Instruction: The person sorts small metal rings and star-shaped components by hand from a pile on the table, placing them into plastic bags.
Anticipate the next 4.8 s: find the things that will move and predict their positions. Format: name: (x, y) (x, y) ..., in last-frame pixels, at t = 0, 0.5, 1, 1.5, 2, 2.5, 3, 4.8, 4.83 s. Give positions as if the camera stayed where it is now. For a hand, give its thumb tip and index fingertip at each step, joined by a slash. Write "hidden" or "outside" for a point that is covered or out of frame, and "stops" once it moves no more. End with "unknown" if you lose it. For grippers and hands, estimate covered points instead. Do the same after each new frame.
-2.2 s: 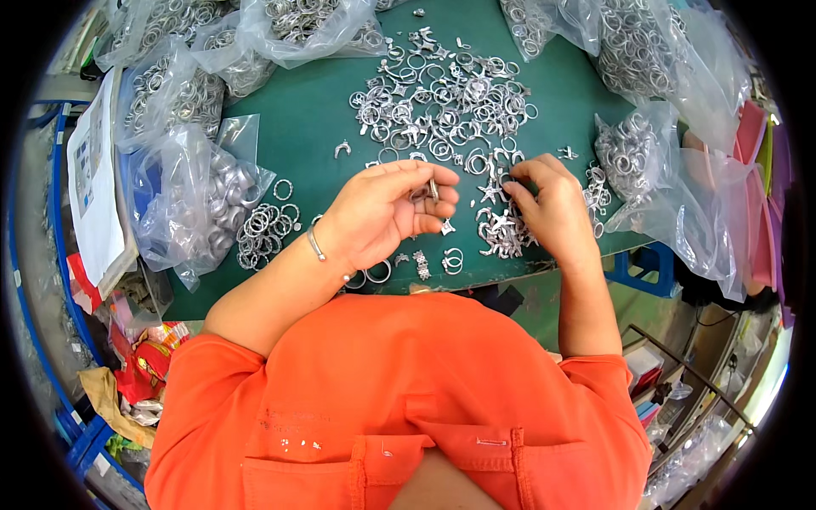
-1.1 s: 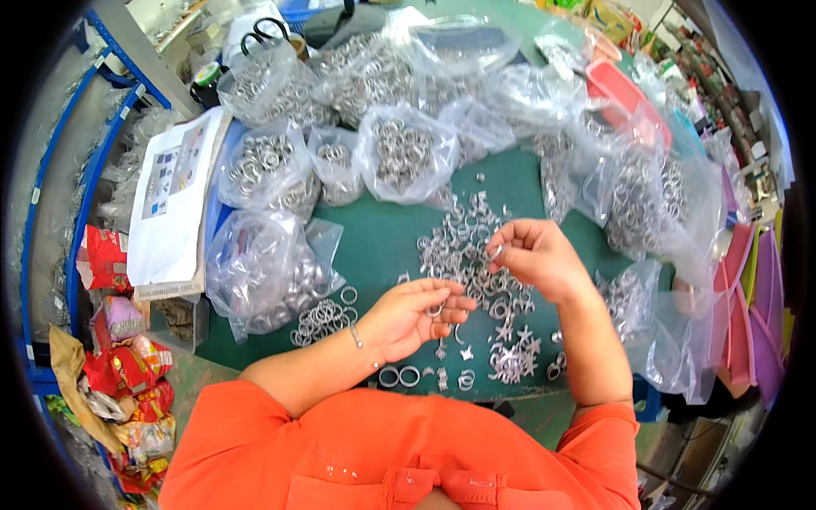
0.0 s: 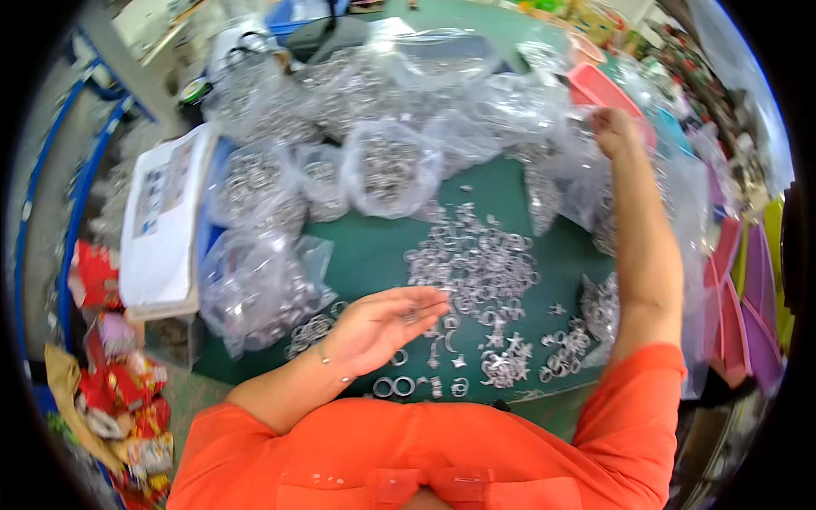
left hand: (410, 295)/(434, 290) (225, 85)/(216, 82) (437, 264)/(445, 237) (446, 262)/(450, 254) (445, 337)/(446, 330) (420, 376)/(428, 355) (420, 354)/(418, 348) (408, 306)/(415, 283) (410, 301)/(417, 277)
right hand: (601, 109)/(599, 105) (562, 222)/(556, 211) (492, 263)/(493, 247) (481, 254)/(476, 247) (498, 257)/(494, 252) (473, 344)/(472, 337) (452, 334)/(452, 327) (457, 298)/(451, 285) (453, 292)/(447, 278)

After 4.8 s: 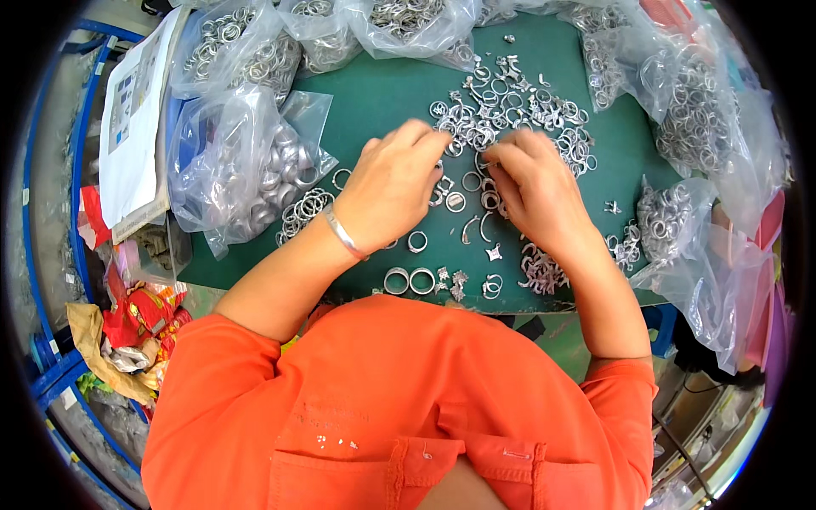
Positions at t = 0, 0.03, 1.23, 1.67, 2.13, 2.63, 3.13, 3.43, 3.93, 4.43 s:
pile of mixed silver rings: (513, 117) (513, 117) (513, 117) (526, 129) (526, 131) (511, 153) stops
left hand: (433, 177)/(444, 147) (437, 171)/(448, 139) (460, 139)/(471, 114) (468, 140)/(474, 127) (464, 130)/(470, 120) (456, 131)/(468, 121) stops
right hand: (499, 172)/(492, 153) (494, 164)/(488, 144) (519, 184)/(523, 171) (501, 193)/(520, 141) (491, 185)/(499, 138) (559, 138)/(561, 122) (576, 140)/(577, 133) (583, 133)/(579, 127) (514, 120)/(517, 114) (553, 163)/(556, 155)

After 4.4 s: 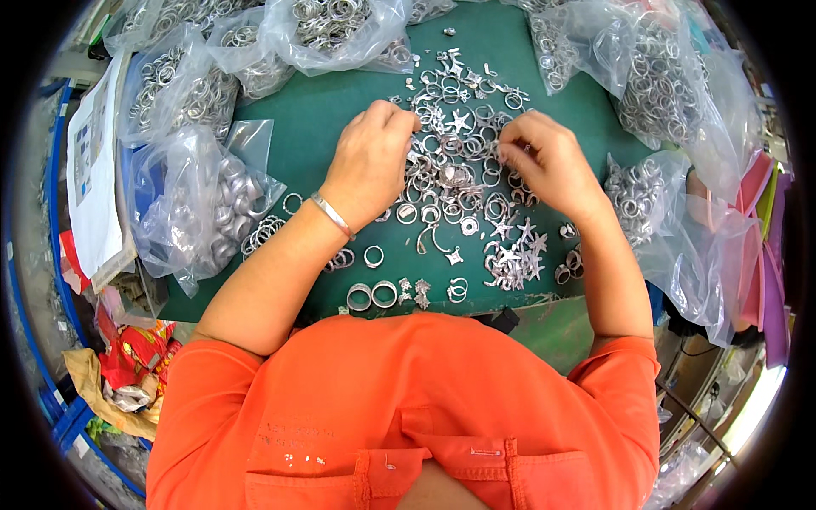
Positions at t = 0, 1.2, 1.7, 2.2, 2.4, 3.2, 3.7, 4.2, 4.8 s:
bunch of star-shaped pieces: (514, 256) (514, 256) (514, 256) (514, 256) (517, 264) (495, 229) (496, 216) (506, 178) (506, 178)
left hand: (404, 141)/(413, 127) (403, 144)/(414, 128) (400, 144)/(412, 128) (396, 138)/(407, 122) (393, 133)/(403, 123) (391, 120)/(393, 102) (404, 114)/(410, 101) (412, 161)/(410, 128) (392, 195)/(392, 179)
right hand: (506, 154)/(507, 146) (462, 106)/(465, 96) (484, 74)/(470, 66) (560, 210)/(568, 187) (498, 279)/(542, 232) (460, 244)/(523, 184) (483, 191)/(536, 143) (454, 246)/(450, 227) (449, 252)/(443, 241)

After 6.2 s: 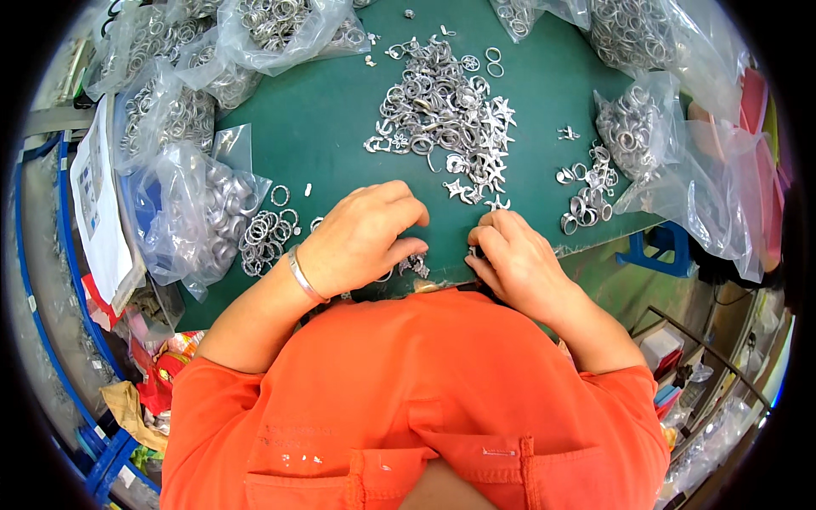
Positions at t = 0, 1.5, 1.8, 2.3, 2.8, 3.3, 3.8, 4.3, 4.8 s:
small silver ring: hidden (413, 142) (191, 82) hidden hidden hidden hidden hidden hidden
silver starfish ring: hidden hidden hidden hidden (427, 157) (420, 163) (424, 172) (436, 191) (428, 228)
left hand: (417, 245)/(421, 220) (411, 130)/(407, 123) (190, 82)/(184, 74) (130, 112)/(127, 105) (439, 171)/(440, 143) (410, 155)/(426, 141) (413, 164)/(427, 151) (414, 200)/(428, 179) (433, 240)/(431, 220)
right hand: (478, 257)/(481, 241) (484, 136)/(487, 137) (488, 129)/(487, 135) (490, 131)/(481, 118) (458, 144)/(454, 136) (455, 166)/(453, 164) (448, 182)/(452, 178) (450, 198)/(458, 203) (447, 205)/(455, 242)

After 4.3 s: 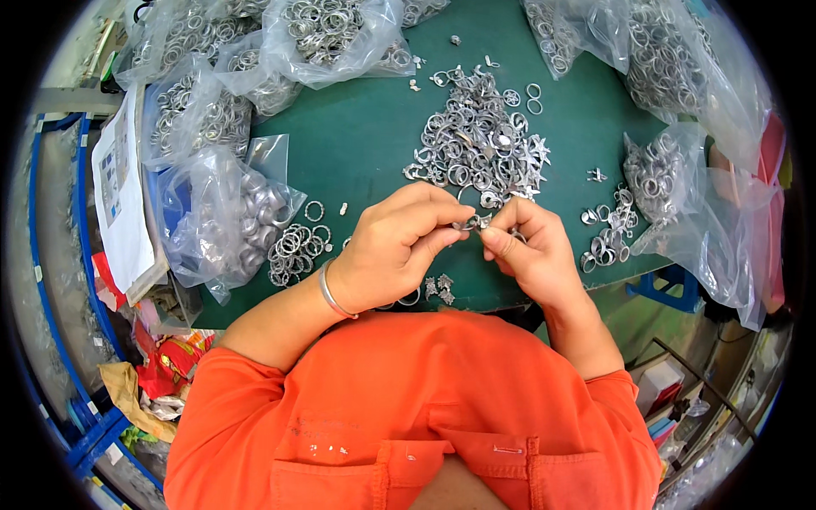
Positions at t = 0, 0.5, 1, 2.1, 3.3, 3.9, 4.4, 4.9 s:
pair of thin silver rings: hidden hidden hidden (546, 190) (510, 163) (525, 197) (508, 243) (494, 278)
silver starfish ring: (471, 224) (459, 259) (461, 275) hidden hidden hidden hidden hidden
left hand: (449, 232)/(465, 214) (463, 270)/(462, 251) (459, 280)/(456, 270) (473, 116)/(469, 105) (268, 73)/(260, 66) (409, 147)/(413, 132) (438, 204)/(437, 195) (434, 204)/(439, 186)
right hand: (482, 232)/(489, 237) (480, 240)/(483, 275) (474, 275)/(479, 271) (573, 153)/(535, 147) (556, 102)/(487, 109) (543, 196)/(521, 165) (495, 282)/(488, 278) (453, 210)/(451, 197)

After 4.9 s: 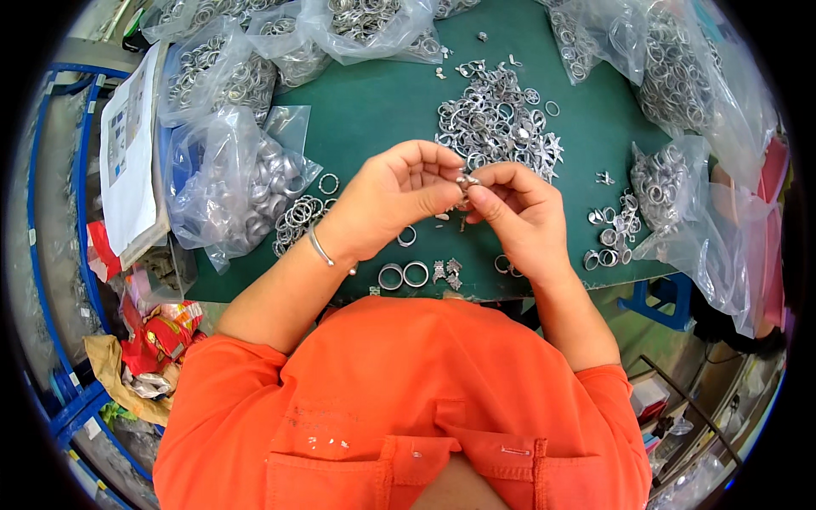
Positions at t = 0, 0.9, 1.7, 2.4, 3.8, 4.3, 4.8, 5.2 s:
silver starfish ring: (463, 186) (474, 193) (476, 215) (469, 263) (472, 246) (472, 267) (476, 273) (475, 241)
silver band ring: (472, 182) (495, 193) (504, 217) hidden (496, 256) (489, 272) (491, 272) (501, 252)
left hand: (454, 185)/(459, 169) (462, 188)/(462, 190) (471, 206)/(467, 217) (476, 267)/(452, 275) (462, 248)/(455, 256) (467, 269)/(452, 299) (471, 259)/(431, 303) (465, 230)/(455, 282)
right hand: (472, 193)/(470, 181) (479, 210)/(487, 169) (471, 230)/(484, 204) (468, 281)/(476, 261) (473, 257)/(492, 241) (468, 295)/(481, 282) (510, 265)/(505, 282) (508, 259)/(498, 260)

